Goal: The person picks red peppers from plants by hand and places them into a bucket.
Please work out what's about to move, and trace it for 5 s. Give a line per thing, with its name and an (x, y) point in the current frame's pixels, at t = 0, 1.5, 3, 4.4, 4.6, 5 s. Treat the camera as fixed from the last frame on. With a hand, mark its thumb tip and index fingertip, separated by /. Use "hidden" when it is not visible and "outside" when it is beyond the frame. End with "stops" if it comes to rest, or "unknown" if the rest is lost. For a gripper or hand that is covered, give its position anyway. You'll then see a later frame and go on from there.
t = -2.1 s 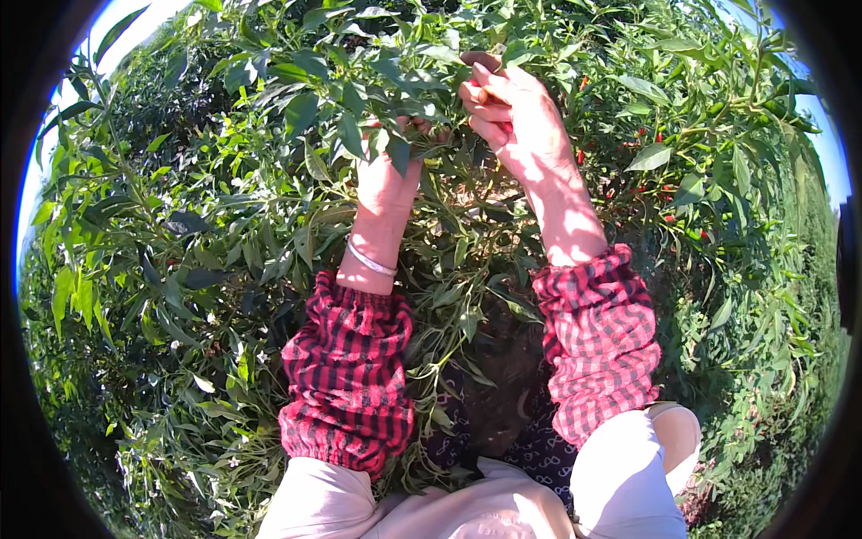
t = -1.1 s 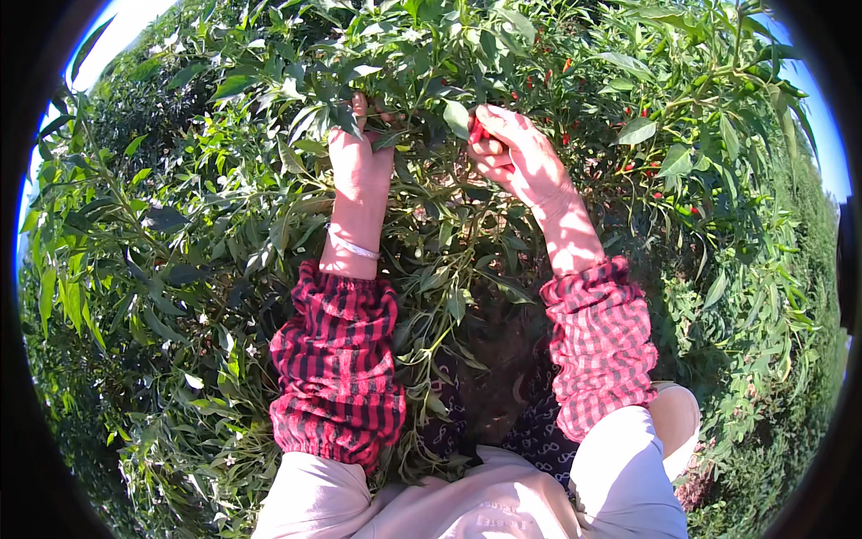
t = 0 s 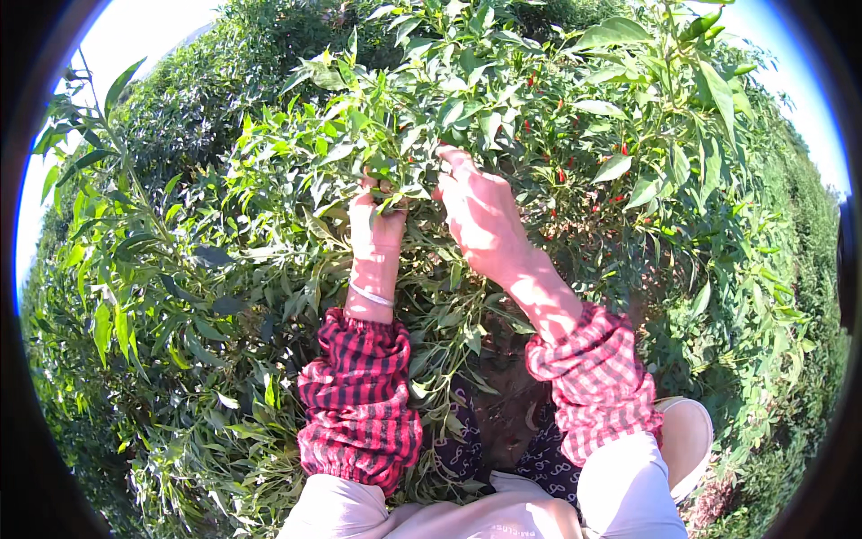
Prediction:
handful of red peppers: (438, 195) (395, 213) hidden (550, 215) hidden hidden
left hand: (360, 183)/(366, 174) (441, 53)/(449, 40) (509, 178)/(501, 177) (535, 202)/(535, 192) (522, 206)/(522, 206) (516, 213)/(519, 213)
right hand: (451, 198)/(445, 172) (386, 212)/(384, 206) (557, 186)/(561, 187) (555, 197)/(552, 201) (579, 181)/(573, 182) (556, 168)/(562, 166)

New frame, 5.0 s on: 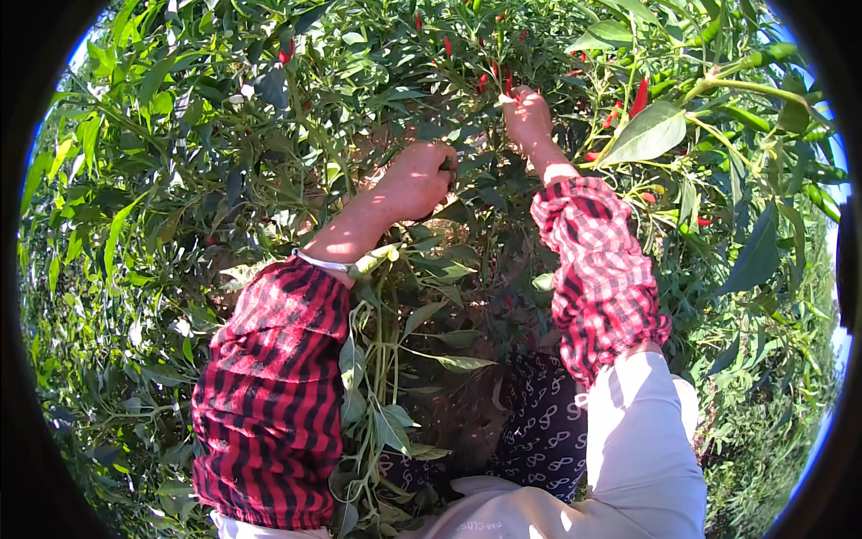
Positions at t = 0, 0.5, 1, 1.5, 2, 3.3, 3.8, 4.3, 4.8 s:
handful of red peppers: hidden hidden hidden (503, 112) hidden hidden hidden (499, 266) hidden
left hand: (445, 175)/(449, 172) (450, 179)/(453, 179) (452, 176)/(458, 173) (442, 176)/(449, 179) (440, 162)/(441, 167) (444, 168)/(445, 172) (444, 165)/(446, 170) (442, 204)/(442, 153) (396, 246)/(409, 208)
right hand: (500, 100)/(509, 96) (501, 112)/(514, 116) (526, 102)/(519, 104) (501, 96)/(502, 103) (471, 242)/(470, 232) (511, 209)/(510, 208) (510, 214)/(513, 210) (479, 241)/(471, 249) (421, 268)/(421, 264)

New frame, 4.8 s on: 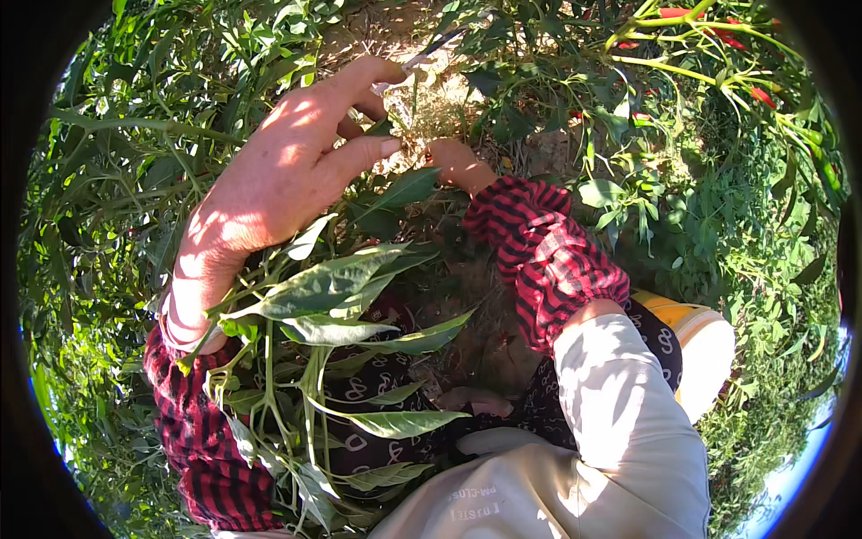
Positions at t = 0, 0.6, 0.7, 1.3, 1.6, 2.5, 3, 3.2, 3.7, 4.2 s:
yellow plastic bucket: (694, 350) (694, 350) (694, 350) (694, 350) (694, 350) (694, 350) (694, 350) (694, 350) (694, 350) (679, 340)
handful of red peppers: hidden hidden hidden (579, 188) (616, 231) (717, 413) (685, 402) hidden hidden hidden
red pepper with a leaf: hidden hidden hidden hidden hidden (735, 396) (697, 391) (701, 359) hidden hidden
left hand: (383, 141)/(400, 77) (379, 146)/(397, 81) (384, 145)/(401, 83) (407, 131)/(418, 92) (405, 118)/(419, 86) (739, 405)/(738, 379) (701, 382)/(703, 381) (703, 351)/(704, 350) (696, 342)/(698, 331) (661, 298)/(654, 286)
right hand: (432, 163)/(432, 158) (421, 174)/(421, 171) (420, 168)/(421, 166) (565, 156)/(556, 160) (534, 203)/(543, 209) (730, 401)/(729, 389) (693, 398)/(687, 395) (687, 412)/(693, 407) (690, 396)/(698, 389) (693, 392)/(707, 382)

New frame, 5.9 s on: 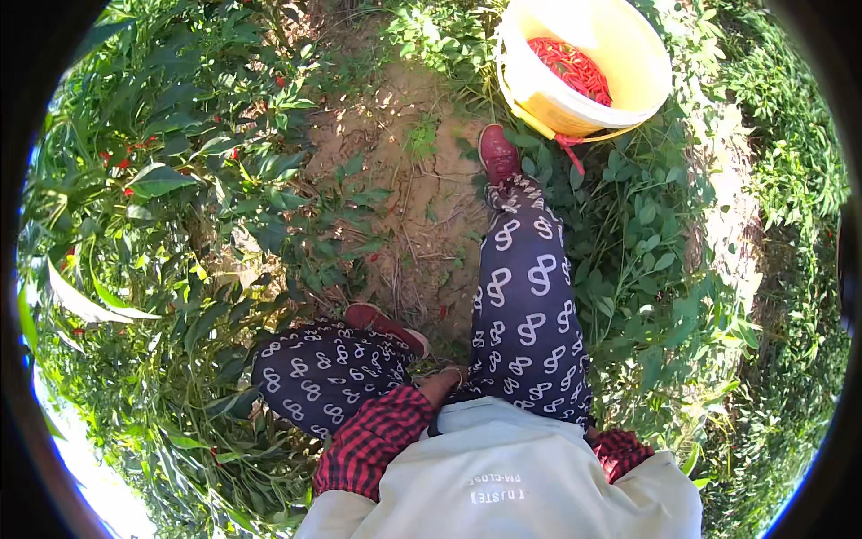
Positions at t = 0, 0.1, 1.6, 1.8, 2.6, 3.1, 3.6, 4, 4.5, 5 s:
yellow plastic bucket: (582, 70) (582, 70) (597, 54) (589, 32) stops
left hand: (465, 386)/(471, 376) (467, 390)/(472, 380) (133, 106)/(128, 85) (121, 184)/(111, 173) (142, 238)/(130, 224) (150, 210)/(140, 203) (149, 218)/(141, 209) (152, 211)/(142, 205) stops
right hand: (586, 378)/(582, 379) (589, 386)/(584, 387) (513, 64)/(504, 61) (349, 57)/(341, 51) (243, 185)/(256, 193) (311, 59)/(309, 66) (311, 73)/(317, 80) (271, 106)/(276, 107) (258, 131)/(269, 140) (318, 69)/(322, 69)

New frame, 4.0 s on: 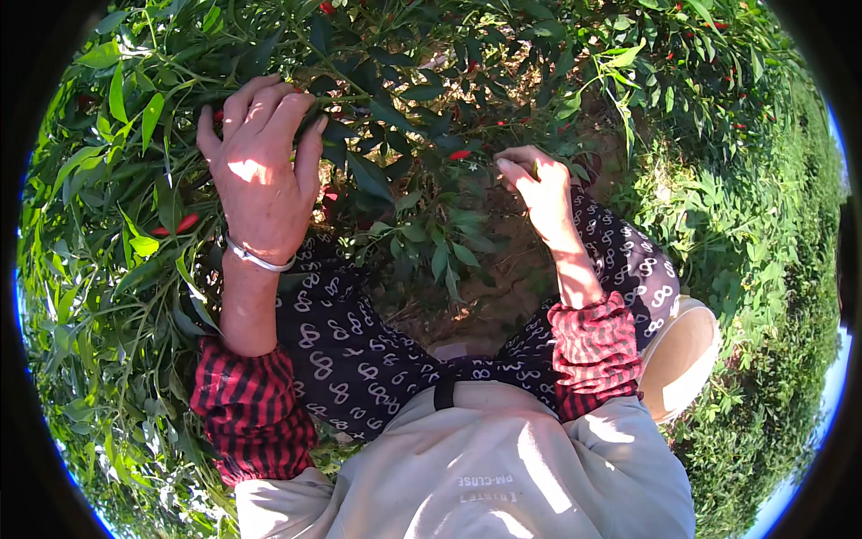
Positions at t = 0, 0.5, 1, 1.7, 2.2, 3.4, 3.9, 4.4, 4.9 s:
left hand: (309, 122)/(307, 100) (315, 125)/(312, 103) (310, 120)/(312, 97) (326, 133)/(323, 110) (315, 128)/(316, 105) (324, 119)/(324, 97) (448, 96)/(474, 73) (332, 120)/(350, 91) (344, 120)/(358, 102)
right hand: (504, 160)/(501, 156) (474, 172)/(469, 187) (543, 139)/(544, 139) (478, 66)/(486, 72) (533, 78)/(531, 85) (517, 165)/(519, 165) (347, 155)/(346, 151) (491, 139)/(500, 135) (489, 140)/(490, 142)

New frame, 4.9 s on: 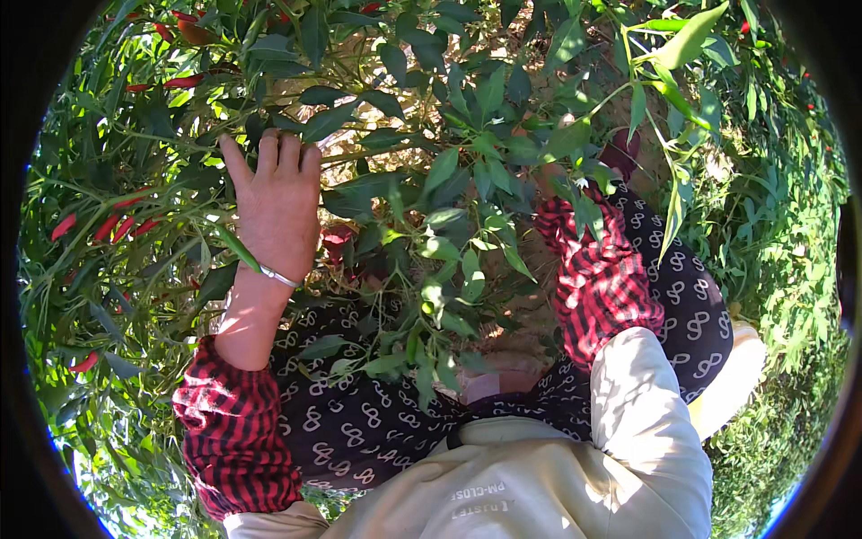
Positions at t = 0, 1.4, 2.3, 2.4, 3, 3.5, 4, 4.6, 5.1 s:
handful of red peppers: hidden hidden (569, 413) (560, 431) (578, 417) (571, 398) (659, 394) (678, 375) (715, 425)
leafy pepper sprig: hidden hidden (531, 421) (534, 432) (541, 424) (554, 383) (607, 408) (637, 393) (651, 363)
left hand: (296, 184)/(305, 154) (552, 349)/(563, 327) (535, 426)/(549, 411) (530, 426)/(545, 412) (528, 416)/(543, 396) (558, 399)/(546, 388) (605, 414)/(613, 401) (638, 393)/(644, 386) (637, 390)/(640, 389)
right hand: (505, 130)/(507, 131) (594, 341)/(584, 325) (549, 412)/(548, 411) (577, 421)/(568, 429) (584, 408)/(577, 409) (575, 394)/(568, 391) (686, 381)/(669, 384) (702, 360)/(687, 364) (734, 421)/(732, 408)

